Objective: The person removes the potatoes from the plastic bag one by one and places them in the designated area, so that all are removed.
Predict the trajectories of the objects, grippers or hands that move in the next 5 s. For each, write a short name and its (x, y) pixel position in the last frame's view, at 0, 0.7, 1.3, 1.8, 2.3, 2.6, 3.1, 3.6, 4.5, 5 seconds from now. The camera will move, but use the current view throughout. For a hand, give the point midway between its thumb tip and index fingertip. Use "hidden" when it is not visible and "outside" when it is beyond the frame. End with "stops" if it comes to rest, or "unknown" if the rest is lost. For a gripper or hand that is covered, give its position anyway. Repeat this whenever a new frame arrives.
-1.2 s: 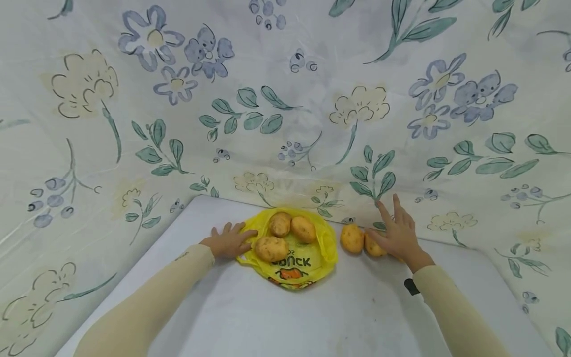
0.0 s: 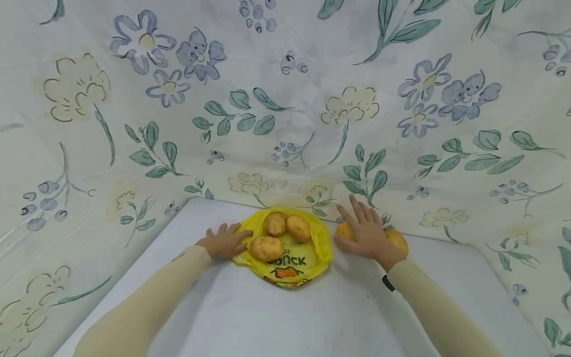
right hand: (322, 220) (304, 226) (298, 229) (295, 232) (288, 235) (285, 240) (272, 245) (257, 251) (244, 254) (243, 259)

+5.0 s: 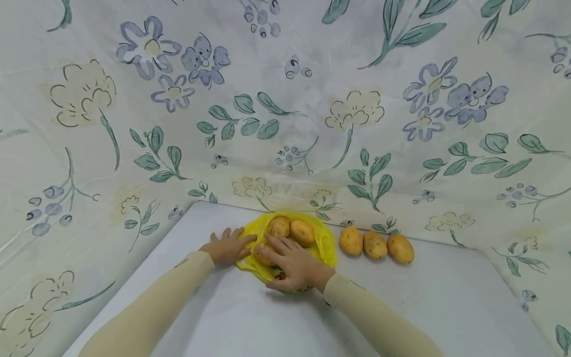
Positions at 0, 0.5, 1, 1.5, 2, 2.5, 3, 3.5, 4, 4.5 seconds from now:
large oval yellow potato: (267, 255) (267, 255) (267, 255) (266, 256) (267, 256) (269, 258) (271, 259) (272, 261) (273, 262) (279, 265)

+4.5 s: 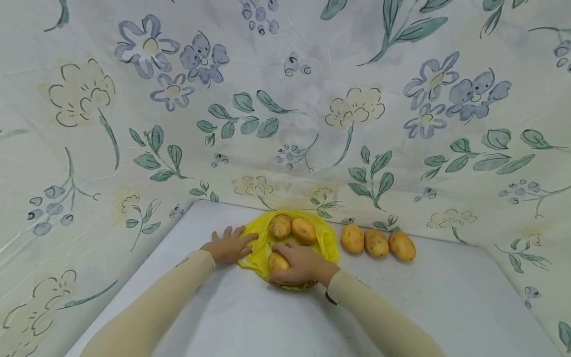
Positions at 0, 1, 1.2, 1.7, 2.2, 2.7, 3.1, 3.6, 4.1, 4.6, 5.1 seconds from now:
large oval yellow potato: (279, 264) (275, 268) (274, 270) (272, 270) (275, 265) (283, 259) (292, 256) (299, 259) (305, 258) (314, 255) (320, 254)
right hand: (255, 260) (249, 269) (248, 271) (249, 272) (251, 266) (259, 258) (268, 257) (276, 259) (281, 258) (288, 253) (296, 253)

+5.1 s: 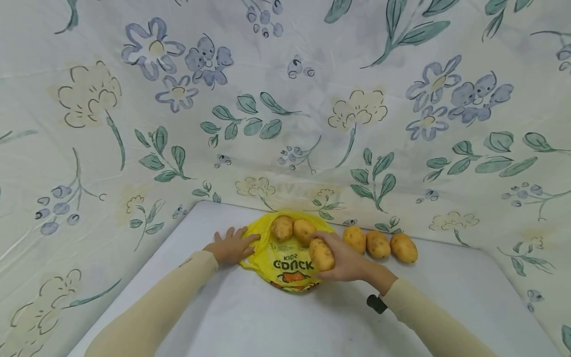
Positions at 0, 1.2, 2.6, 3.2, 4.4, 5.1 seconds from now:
large oval yellow potato: (322, 255) (344, 252) (354, 268) (354, 272) (351, 271) (349, 270)
right hand: (299, 254) (321, 248) (333, 264) (332, 267) (327, 268) (325, 267)

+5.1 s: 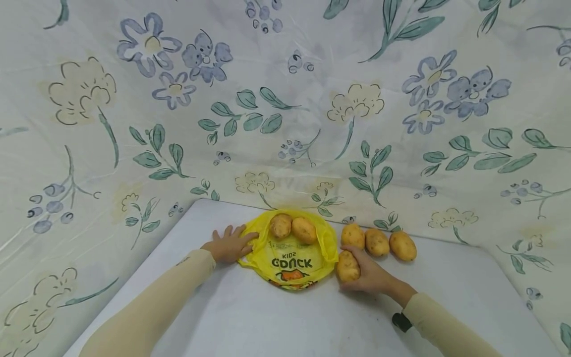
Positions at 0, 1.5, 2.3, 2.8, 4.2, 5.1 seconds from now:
large oval yellow potato: (348, 267) (347, 254) stops
right hand: (324, 264) (326, 251) (327, 252) (329, 252) (345, 238) (337, 231)

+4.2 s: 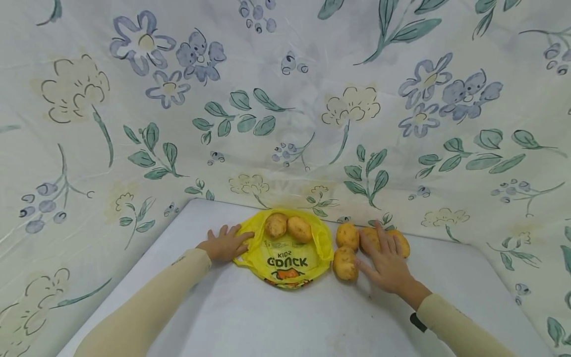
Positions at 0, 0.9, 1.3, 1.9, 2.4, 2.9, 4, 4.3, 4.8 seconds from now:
right hand: (342, 244) (334, 237) (327, 233) (314, 224) (301, 224) (285, 225) (253, 230) stops

